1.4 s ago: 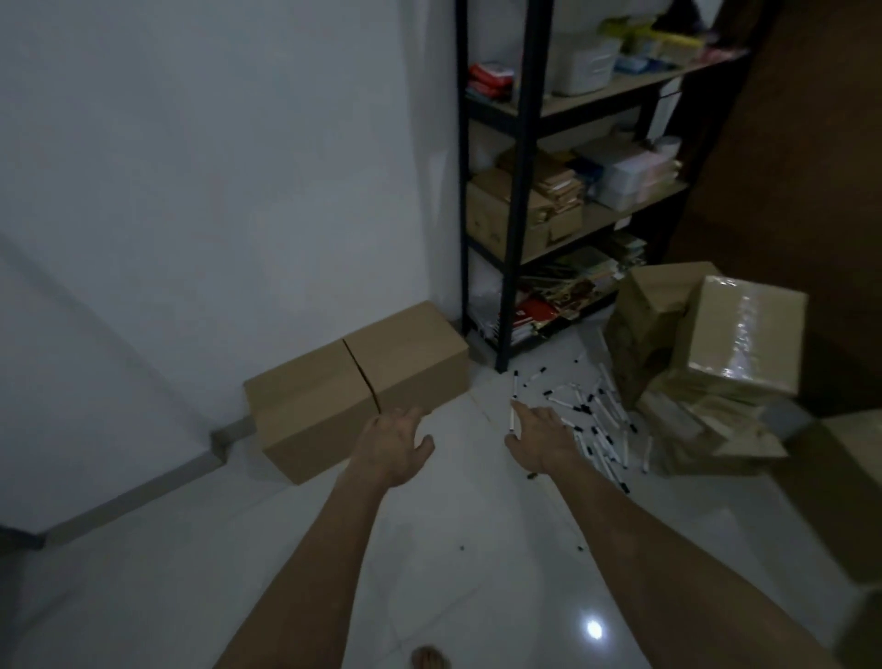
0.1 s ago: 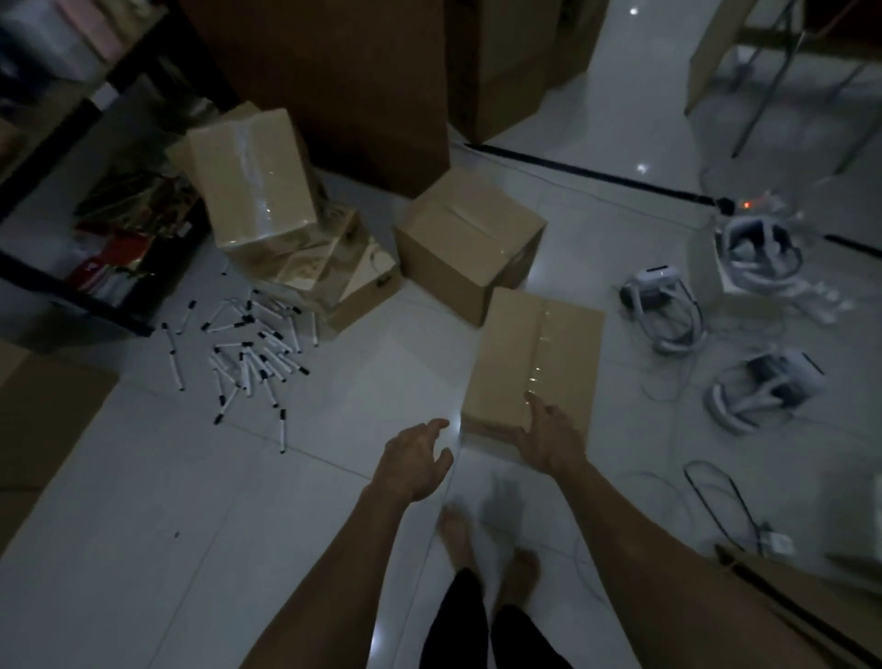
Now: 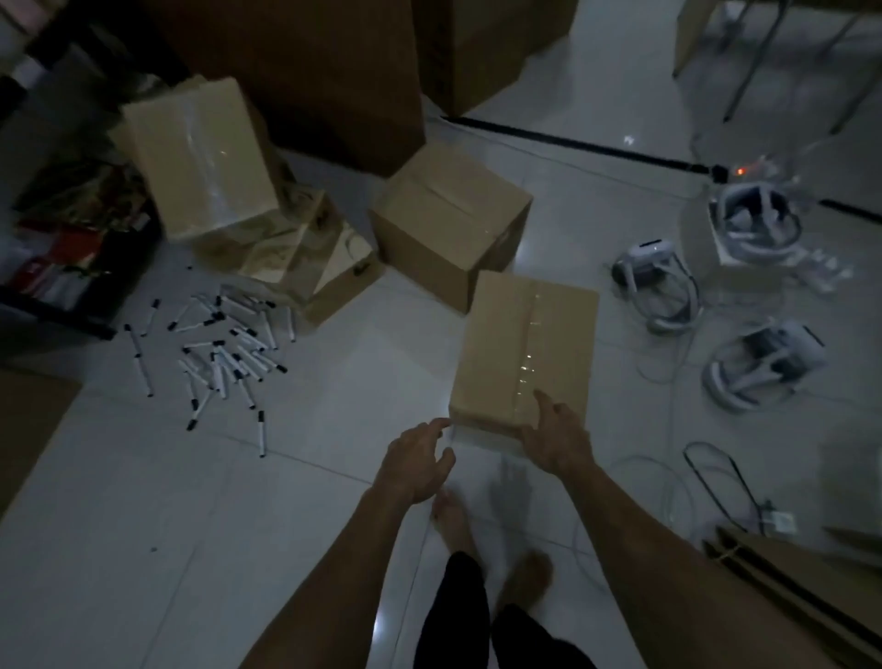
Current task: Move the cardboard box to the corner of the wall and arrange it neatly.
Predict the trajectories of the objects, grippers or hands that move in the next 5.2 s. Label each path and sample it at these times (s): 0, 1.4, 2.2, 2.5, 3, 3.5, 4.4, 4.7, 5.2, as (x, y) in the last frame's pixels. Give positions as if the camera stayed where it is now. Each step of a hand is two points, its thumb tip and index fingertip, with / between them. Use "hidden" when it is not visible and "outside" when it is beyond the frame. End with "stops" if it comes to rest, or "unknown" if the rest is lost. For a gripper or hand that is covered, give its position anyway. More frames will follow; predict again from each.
brown cardboard box with brown tape: (525, 356) (374, 380) (380, 385) (377, 392) (382, 391) (384, 390) (334, 381) (253, 347) outside
left hand: (451, 448)/(446, 418) (401, 441)/(362, 449) (368, 414)/(328, 432) (362, 421)/(322, 443) (335, 417)/(299, 430) (328, 431)/(302, 429) (232, 455)/(201, 436) (11, 489)/outside outside
right hand: (522, 425)/(539, 393) (413, 374)/(413, 337) (401, 371)/(395, 328) (394, 371)/(383, 329) (374, 344)/(360, 314) (380, 336)/(357, 317) (321, 292)/(302, 288) (225, 188)/(195, 187) outside

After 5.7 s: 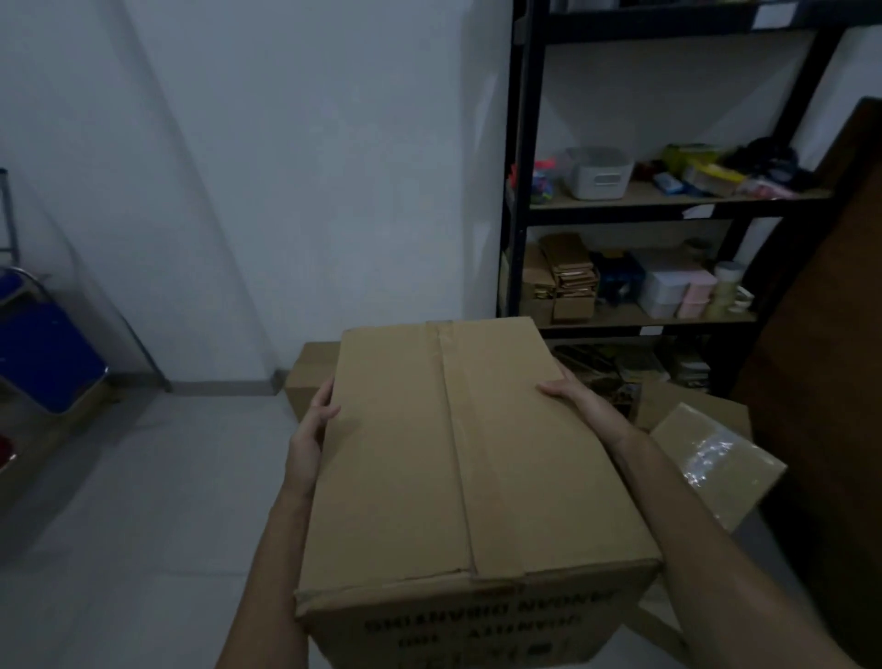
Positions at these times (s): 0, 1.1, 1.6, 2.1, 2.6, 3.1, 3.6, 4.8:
brown cardboard box with brown tape: (462, 466) (405, 357) (415, 365) (410, 355) (407, 351) (411, 340) (417, 330) (411, 332)
left hand: (337, 410)/(344, 374) (343, 317)/(332, 301) unknown
right hand: (537, 387)/(540, 357) (408, 287)/(417, 287) (403, 301)/(414, 295) (401, 306)/(409, 297) (409, 308)/(413, 298) (418, 332)/(424, 337) (444, 315)/(447, 317) (456, 329)/(463, 325)

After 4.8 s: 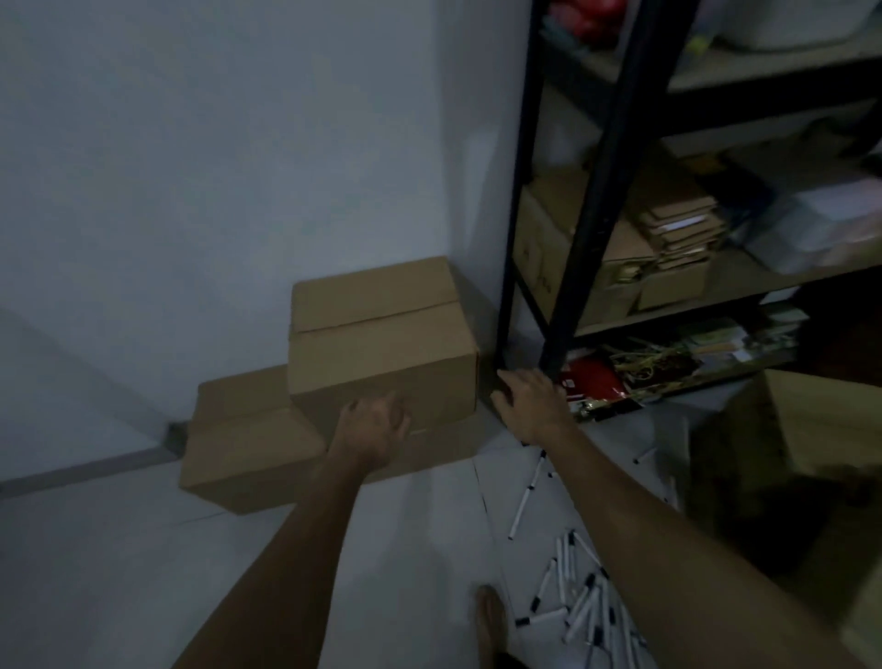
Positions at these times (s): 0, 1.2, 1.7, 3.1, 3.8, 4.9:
left hand: (404, 410)/(402, 392) outside unknown
right hand: (497, 390)/(500, 369) outside unknown

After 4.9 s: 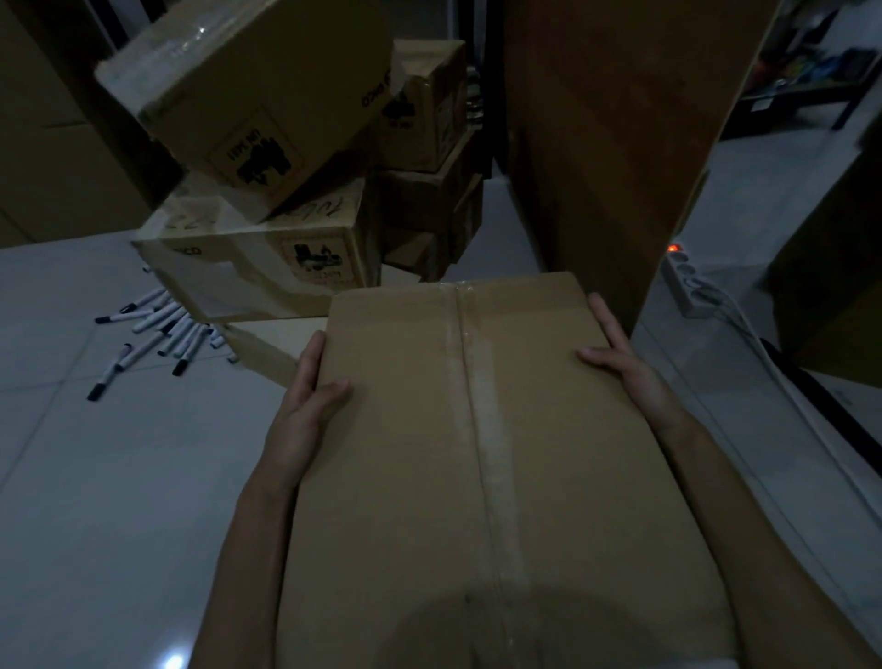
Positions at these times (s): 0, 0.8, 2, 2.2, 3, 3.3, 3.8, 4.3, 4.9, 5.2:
brown cardboard box with pale tape strip: (485, 462) (514, 404) hidden hidden hidden outside outside outside outside outside
left hand: (344, 376)/(320, 325) (235, 259)/(239, 210) unknown
right hand: (576, 355)/(582, 298) (656, 233)/(653, 173) unknown

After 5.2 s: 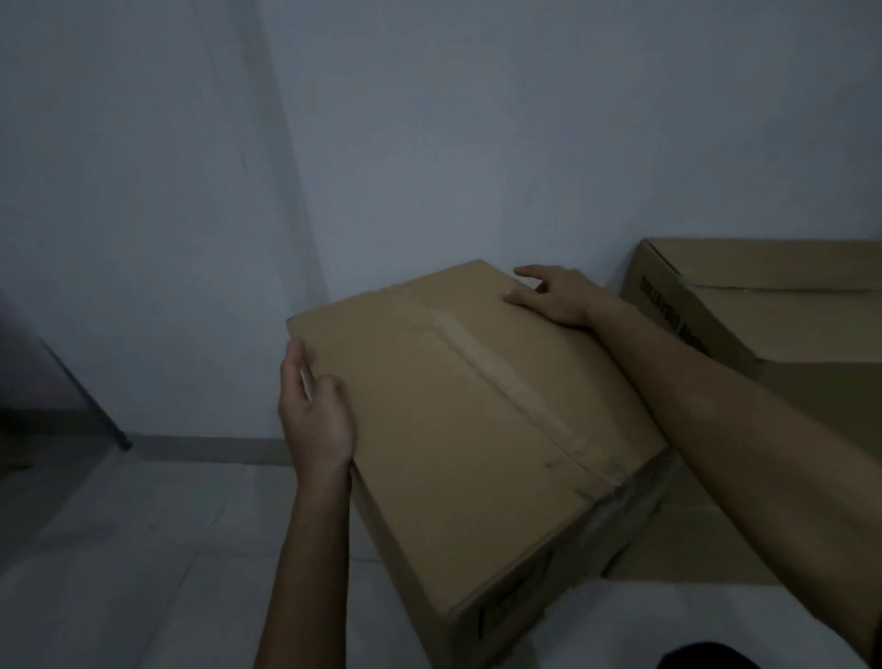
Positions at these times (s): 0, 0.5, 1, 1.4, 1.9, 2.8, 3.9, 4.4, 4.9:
brown cardboard box with pale tape strip: (482, 435) (475, 421) (473, 391) (483, 386) (515, 367) (518, 374) (513, 392) stops
left hand: (324, 380)/(298, 341) (323, 365)/(334, 345) (466, 399)/(463, 376) (498, 392)/(491, 376) (542, 344)/(534, 338) (567, 357)/(564, 337) unknown
right hand: (503, 287)/(514, 269) (536, 390)/(562, 372) (595, 315)/(594, 317) (582, 412)/(582, 415) (708, 335)/(690, 343) (713, 339)/(706, 329) unknown

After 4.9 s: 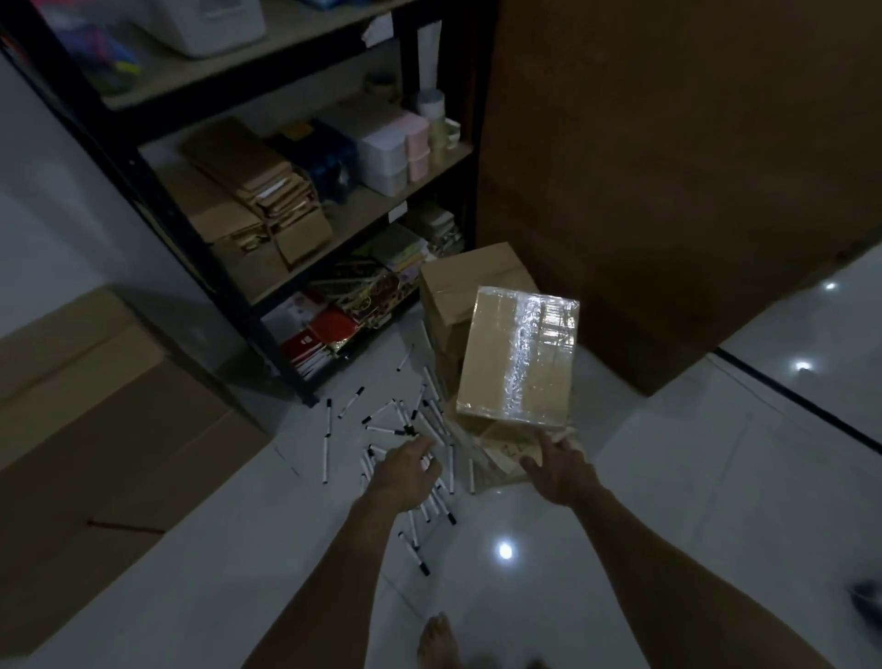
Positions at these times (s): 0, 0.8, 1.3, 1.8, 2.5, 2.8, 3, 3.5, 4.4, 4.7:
small cardboard box with shiny clear tape: (520, 359) (522, 356) (521, 358) (515, 359) (512, 359) (513, 343) (521, 316) (530, 164) (239, 274) (171, 349)
left hand: (437, 458)/(433, 439) (482, 374)/(460, 354) (492, 348)/(480, 330) (483, 357)/(475, 338) (478, 362)/(472, 335) (477, 349)/(467, 321) (481, 316)/(469, 285) (470, 99)/(421, 47) outside outside
right hand: (523, 456)/(538, 431) (550, 356)/(570, 332) (556, 341)/(585, 318) (557, 339)/(579, 315) (561, 341)/(568, 315) (566, 319)/(569, 293) (581, 286)/(583, 259) (639, 61)/(622, 28) (269, 64)/(229, 57) (166, 186)/(143, 189)

